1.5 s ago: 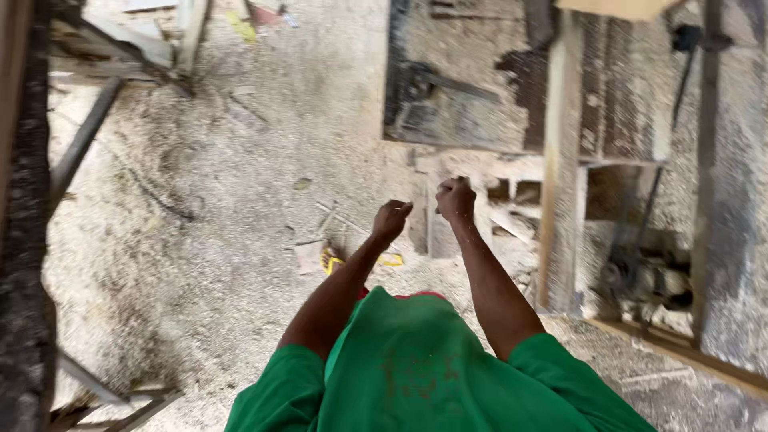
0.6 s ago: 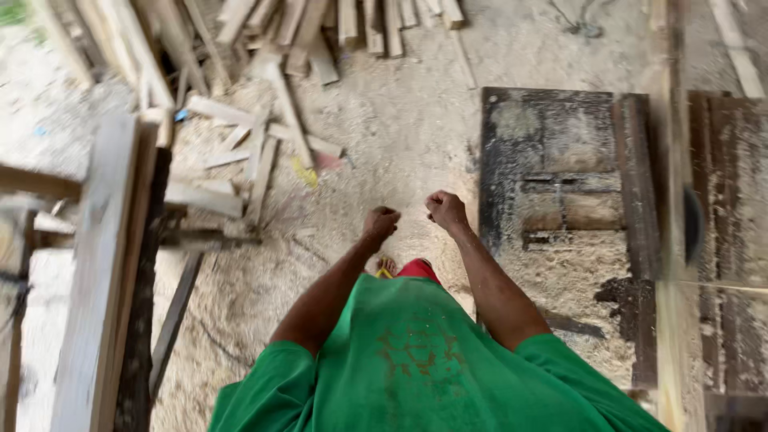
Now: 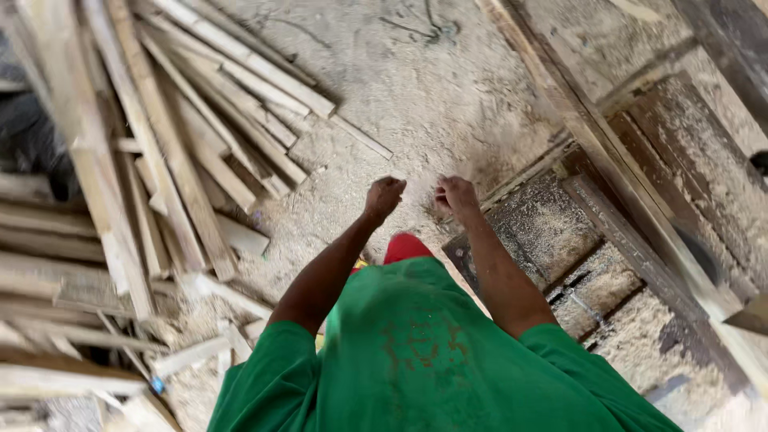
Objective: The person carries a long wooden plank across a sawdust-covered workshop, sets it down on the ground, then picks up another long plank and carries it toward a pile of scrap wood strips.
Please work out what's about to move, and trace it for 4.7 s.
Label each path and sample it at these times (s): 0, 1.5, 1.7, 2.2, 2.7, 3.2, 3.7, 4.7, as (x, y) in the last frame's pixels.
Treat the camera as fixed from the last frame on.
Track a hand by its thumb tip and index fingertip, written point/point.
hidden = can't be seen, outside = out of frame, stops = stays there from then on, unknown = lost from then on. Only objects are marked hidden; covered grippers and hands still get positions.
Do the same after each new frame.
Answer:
long split wooden plank: (630, 186) (538, 10) outside outside outside outside outside outside
left hand: (406, 182)/(404, 189) outside outside outside outside outside outside outside
right hand: (440, 172)/(437, 185) outside outside outside outside outside outside outside

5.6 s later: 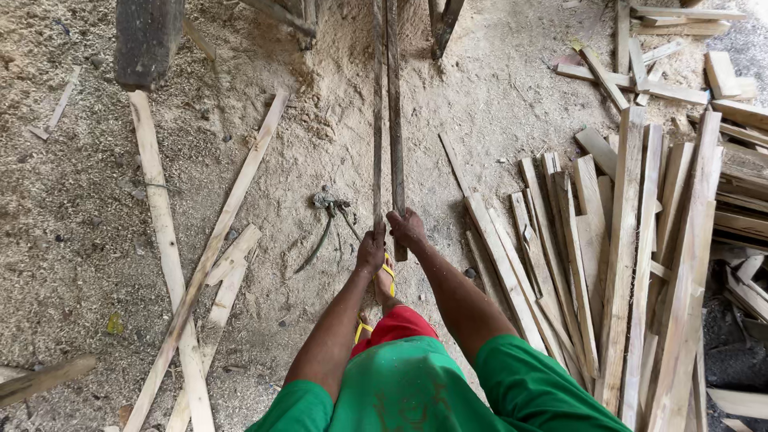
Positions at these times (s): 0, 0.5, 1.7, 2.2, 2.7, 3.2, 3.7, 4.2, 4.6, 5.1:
long split wooden plank: (386, 96) (388, 106) (392, 129) (396, 158) (393, 170) (389, 201) (390, 232) (390, 265) (389, 286) (389, 323)
left hand: (383, 223)/(383, 239) (382, 239)/(384, 253) (389, 280)/(391, 297) (390, 301)/(391, 316) (392, 315)/(389, 324) (389, 330)/(385, 337) (387, 352)/(386, 362) (388, 378)/(387, 384) (388, 398)/(383, 394) (386, 425)/(384, 415)
right hand: (389, 214)/(395, 219) (390, 228)/(395, 233) (393, 270)/(398, 274) (394, 290)/(400, 294) (394, 307)/(400, 311) (394, 321)/(398, 327) (392, 340)/(397, 345) (392, 367)/(397, 370) (392, 384)/(397, 389) (387, 412)/(394, 415)

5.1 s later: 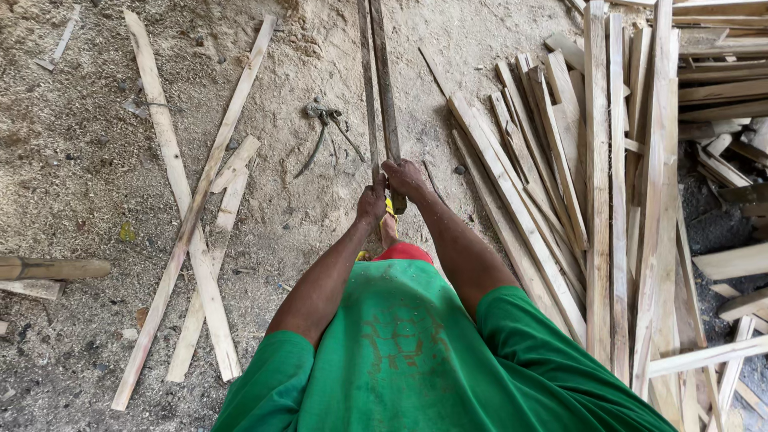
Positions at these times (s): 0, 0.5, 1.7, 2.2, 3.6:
long split wooden plank: (377, 66) (384, 118) (419, 125) (457, 75) (558, 96)
left hand: (384, 172)/(383, 191) (401, 246)/(399, 254) (453, 199)/(449, 200) (430, 110)/(435, 118) (574, 17)/(571, 42)
right hand: (384, 164)/(390, 179) (382, 234)/(399, 241) (459, 181)/(489, 174) (457, 119)/(473, 123) (550, 200)/(587, 211)

